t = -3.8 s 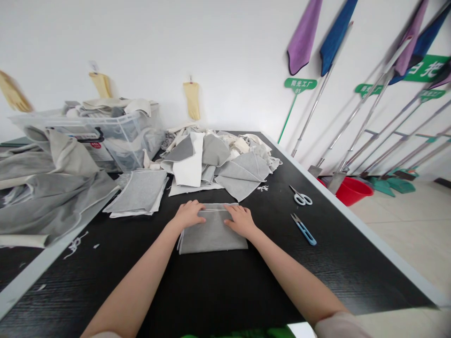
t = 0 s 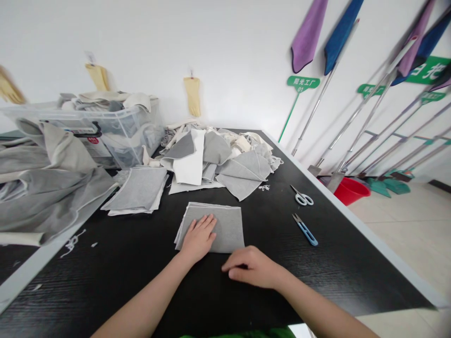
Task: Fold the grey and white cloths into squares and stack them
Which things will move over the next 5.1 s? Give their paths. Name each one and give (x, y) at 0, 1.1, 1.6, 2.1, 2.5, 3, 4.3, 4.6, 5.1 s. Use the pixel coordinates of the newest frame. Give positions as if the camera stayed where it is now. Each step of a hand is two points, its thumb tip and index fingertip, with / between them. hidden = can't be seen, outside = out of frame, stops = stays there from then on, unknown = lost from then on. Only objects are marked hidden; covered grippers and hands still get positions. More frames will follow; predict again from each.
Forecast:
folded grey cloth: (214, 227) (214, 230) (214, 229) (213, 228) (205, 236) (198, 241) (196, 198) (149, 187) (144, 160)
left hand: (213, 233)/(216, 220) (192, 212)/(190, 207) (196, 208)/(196, 208) (196, 204)/(191, 203) (195, 202)/(193, 202) (212, 198)/(215, 194) (162, 192)/(163, 189) (134, 168)/(135, 164) (130, 178)/(131, 172)

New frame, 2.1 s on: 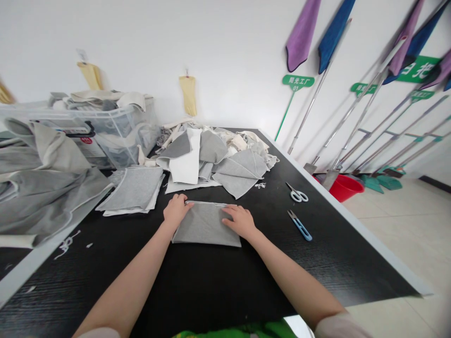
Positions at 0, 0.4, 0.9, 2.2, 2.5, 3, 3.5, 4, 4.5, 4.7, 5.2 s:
folded grey cloth: (206, 224) (199, 232) (191, 236) (181, 192) (141, 184) (138, 159) (138, 171) (136, 176) stops
grey and white two-sided cloth: (183, 157) (183, 157) (183, 157) (183, 157) (183, 157) (183, 157) (183, 157) (183, 157) (181, 153) (182, 161) (198, 187)
left hand: (192, 203)/(188, 202) (191, 201)/(190, 201) (208, 197)/(211, 192) (157, 191)/(159, 188) (129, 168)/(130, 164) (126, 178)/(126, 172) (144, 193)/(143, 187) (189, 189)/(188, 187) (185, 171)/(185, 170) (181, 160)/(181, 154) (198, 157)/(206, 145)
right hand: (224, 221)/(222, 209) (219, 217)/(219, 199) (212, 234)/(210, 227) (211, 221)/(209, 214) (211, 222)/(208, 217) (203, 230)/(200, 227) (203, 232)/(199, 230) (202, 232)/(198, 230) (202, 233)/(198, 232) (205, 228)/(202, 219) (197, 207)/(227, 172)

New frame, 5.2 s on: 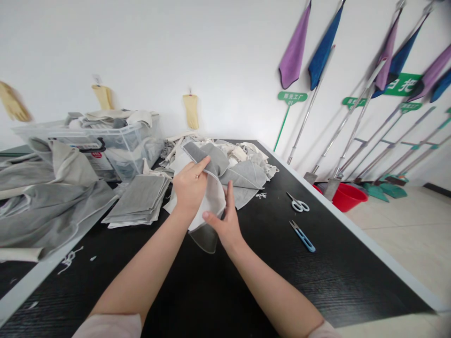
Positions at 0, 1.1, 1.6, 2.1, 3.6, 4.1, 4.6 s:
grey and white two-sided cloth: (202, 197) (201, 199) (208, 233) (206, 245) (205, 239) (207, 243) (207, 244)
left hand: (202, 170)/(210, 159) (124, 95)/(125, 83) (185, 168)/(184, 158) (166, 224)/(171, 222) unknown

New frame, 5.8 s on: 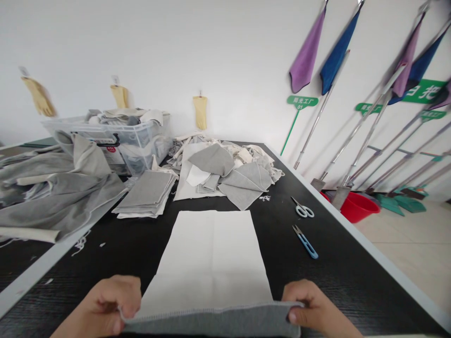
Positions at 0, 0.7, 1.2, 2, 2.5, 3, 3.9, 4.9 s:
grey and white two-sided cloth: (211, 271) (212, 252) (212, 242) (211, 243) (213, 241) (212, 244) stops
left hand: (130, 311)/(133, 314) (173, 221)/(173, 219) (184, 210)/(182, 210) (172, 226)/(174, 226) (183, 212)/(182, 214) stops
right hand: (289, 319)/(288, 322) (259, 234)/(256, 234) (243, 213)/(243, 215) (253, 230)/(250, 230) (245, 218)/(244, 219) (246, 216)/(248, 218) (246, 214)/(247, 208) (248, 215)/(246, 209)

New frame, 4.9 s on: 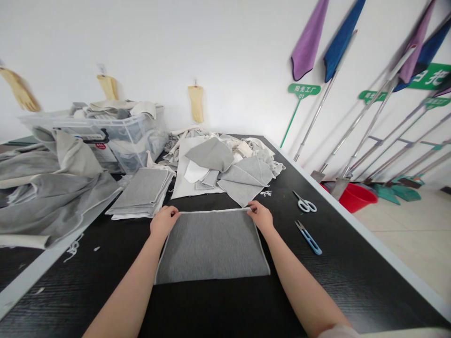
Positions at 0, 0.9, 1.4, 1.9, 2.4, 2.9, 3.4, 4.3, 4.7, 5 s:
grey and white two-sided cloth: (213, 244) (212, 245) (213, 245) (213, 243) (213, 244) (229, 251) (228, 245) (212, 253) stops
left hand: (179, 212)/(178, 213) (179, 212)/(179, 214) (177, 214)/(178, 214) (178, 211)/(177, 210) (181, 214)/(178, 215) (186, 231)/(186, 231) (199, 288)/(201, 288) (172, 289)/(182, 284) (177, 249)/(176, 237) (189, 231)/(183, 221)
right hand: (250, 212)/(248, 206) (247, 212)/(246, 212) (247, 211)/(245, 203) (247, 208)/(249, 202) (248, 214)/(248, 208) (255, 203)/(253, 202) (229, 173)/(224, 171) (243, 328)/(229, 291) (244, 246)/(251, 226) (240, 236)/(238, 229)

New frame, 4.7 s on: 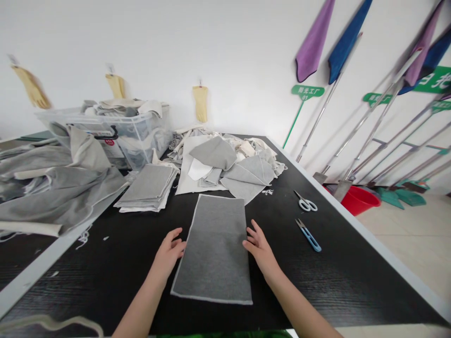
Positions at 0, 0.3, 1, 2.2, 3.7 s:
grey and white two-sided cloth: (216, 245) (218, 246) (225, 252) (214, 212) (211, 231)
left hand: (182, 240)/(180, 229) (193, 224)/(187, 215) (191, 218)/(200, 218) (195, 199)/(194, 195) (187, 230)/(183, 222)
right hand: (245, 239)/(253, 221) (242, 229)/(240, 224) (248, 216)/(242, 214) (244, 204)/(242, 199) (240, 235)/(237, 225)

